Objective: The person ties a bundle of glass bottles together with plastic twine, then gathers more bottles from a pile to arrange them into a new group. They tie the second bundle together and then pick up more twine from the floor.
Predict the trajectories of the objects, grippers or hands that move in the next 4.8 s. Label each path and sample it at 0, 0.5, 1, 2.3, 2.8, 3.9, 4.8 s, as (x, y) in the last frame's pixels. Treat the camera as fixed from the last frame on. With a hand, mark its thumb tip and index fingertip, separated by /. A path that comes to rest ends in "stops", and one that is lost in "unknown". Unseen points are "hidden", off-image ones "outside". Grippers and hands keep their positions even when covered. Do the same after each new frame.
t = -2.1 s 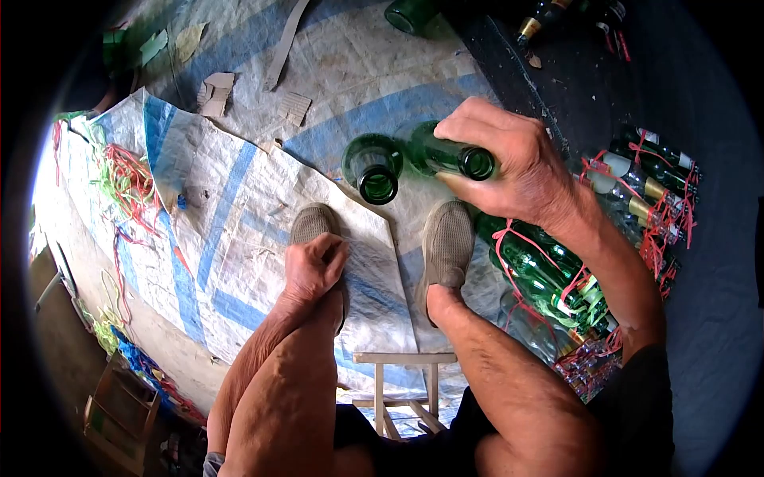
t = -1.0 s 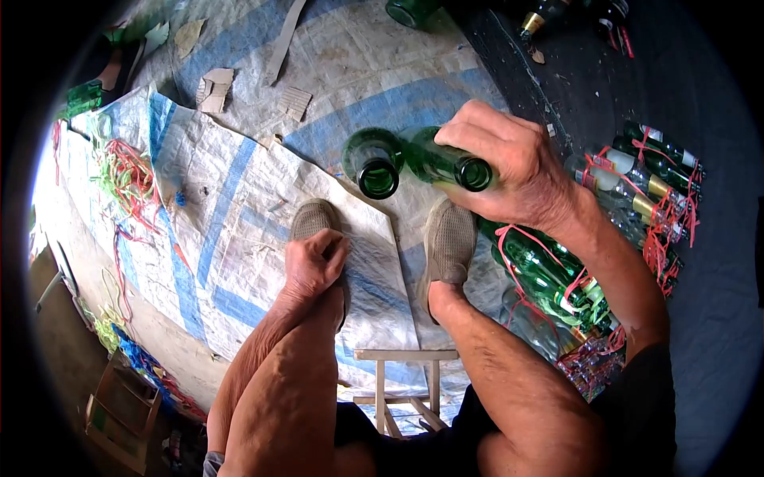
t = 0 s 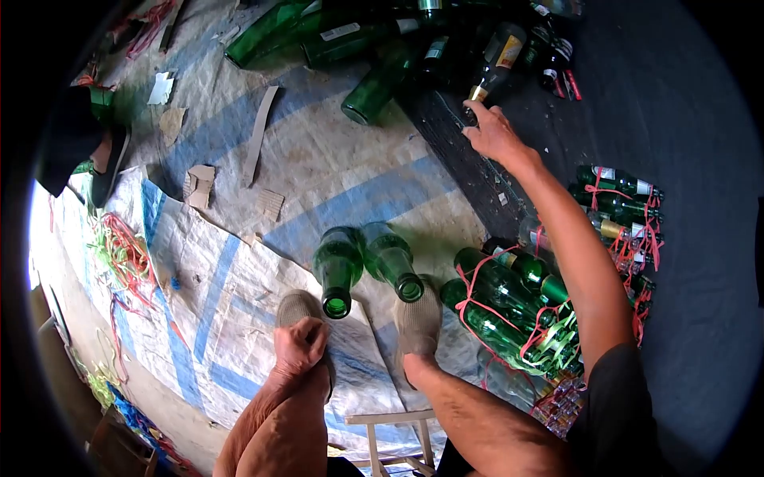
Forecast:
clear bottle with gold foil neck: (498, 62) (501, 60) (500, 84) (360, 149) (217, 189) (168, 167) (175, 173)
plain light green glass bottle: (377, 87) (377, 87) (377, 87) (377, 87) (377, 87) (376, 93) (405, 149)
left hand: (324, 326)/(320, 326) (325, 328)/(319, 327) (324, 327)/(320, 328) (266, 227)/(251, 196) (258, 187)/(226, 157) (192, 175)/(167, 169) (310, 313)/(306, 308)
right hand: (468, 129)/(467, 102) (464, 107)/(468, 102) (498, 129)/(494, 125) (412, 116)/(415, 115) (220, 187)/(231, 155) (357, 86)/(384, 100) (407, 188)/(424, 162)

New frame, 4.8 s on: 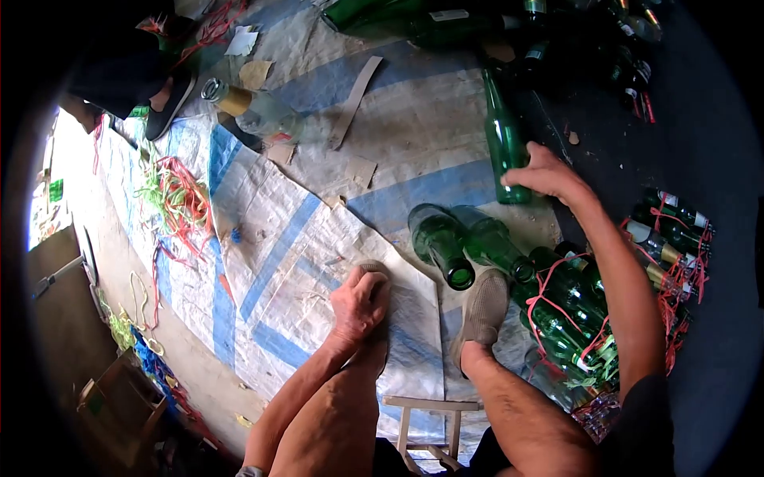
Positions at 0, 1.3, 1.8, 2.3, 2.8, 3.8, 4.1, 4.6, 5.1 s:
plain light green glass bottle: (506, 141) (557, 233) (560, 256) (544, 260) (540, 259) (410, 208) (376, 234) stops
right hand: (505, 178)/(519, 156) (563, 239)/(575, 217) (563, 270)/(586, 257) (545, 279)/(566, 267) (542, 282)/(560, 267) (401, 251)/(394, 228) (371, 268)/(359, 249) (381, 268)/(374, 245) (396, 246)/(424, 220)

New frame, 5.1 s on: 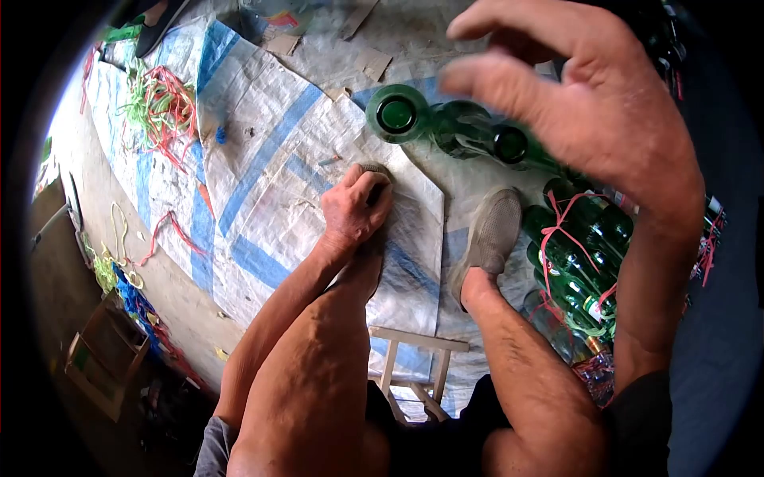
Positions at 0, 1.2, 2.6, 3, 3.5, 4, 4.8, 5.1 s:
dark green bottle with green foil neck: hidden outside (579, 9) (575, 29) (566, 45) (569, 51) (465, 36) (447, 47)
right hand: (446, 66)/(484, 50) (574, 2)/(583, 25) (562, 24)/(577, 48) (558, 49)/(568, 67) (573, 21)/(580, 42) (577, 35)/(578, 37) (467, 61)/(444, 4) (457, 72)/(424, 18)

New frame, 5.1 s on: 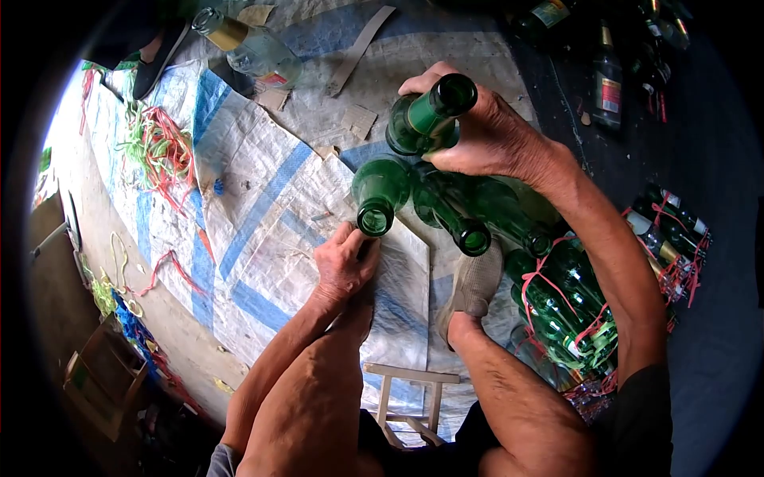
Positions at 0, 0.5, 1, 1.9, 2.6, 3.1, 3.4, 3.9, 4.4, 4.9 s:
dark green bottle with green foil neck: (425, 118) (409, 129) (413, 133) stops
clear bottle with gold foil neck: (608, 86) (608, 86) (608, 86) (603, 89) (578, 128) (549, 56) outside (305, 14) (288, 15) (288, 15)
right hand: (435, 144)/(402, 94) (429, 148)/(393, 103) (423, 167)/(393, 96) (591, 119)/(612, 113) (561, 88)/(572, 81) (542, 34)/(554, 20) outside (277, 2)/outside (291, 14)/outside (435, 5)/outside

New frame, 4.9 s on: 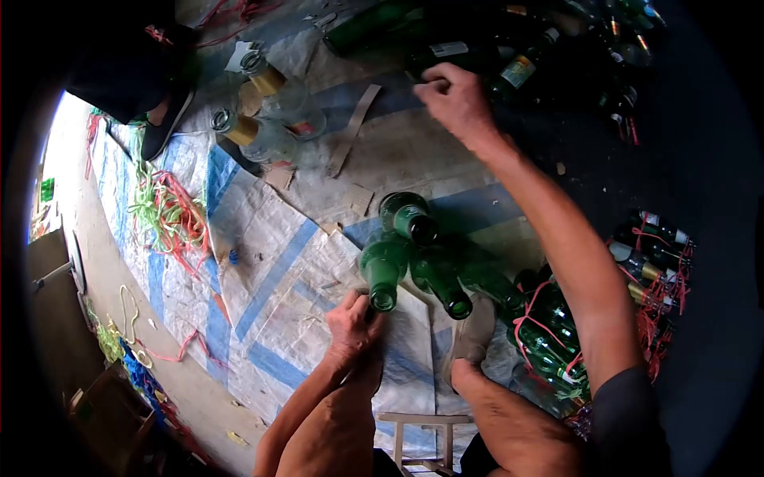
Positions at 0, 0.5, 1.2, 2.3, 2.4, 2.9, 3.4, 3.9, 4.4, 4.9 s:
green bottle with yellow label and white neck: (518, 72) (518, 72) (522, 72) (514, 141) (514, 156) (504, 177) (509, 186) (471, 217) (459, 235) (459, 239)
right hand: (415, 89)/(424, 75) (497, 80)/(519, 85) (502, 81)/(512, 86) (505, 163)/(513, 163) (506, 180)/(512, 173) (487, 141)/(507, 136) (503, 157)/(519, 145) (468, 225)/(473, 196) (464, 245)/(459, 215) (476, 242)/(454, 203)

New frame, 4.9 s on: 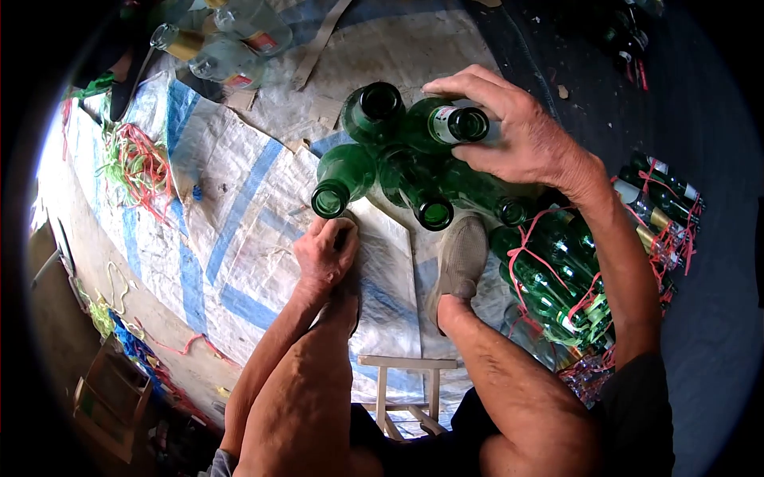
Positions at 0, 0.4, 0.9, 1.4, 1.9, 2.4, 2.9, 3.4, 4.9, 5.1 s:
green bottle with white label: outside outside outside outside outside outside outside (465, 38) (511, 127) (508, 130)
right hand: (462, 143)/(431, 89) (451, 142)/(422, 103) (432, 136)/(411, 106) (440, 137)/(411, 101) (469, 25)/outside outside (489, 14)/outside (522, 55)/(517, 37) (521, 131)/(549, 118) (519, 136)/(545, 122)

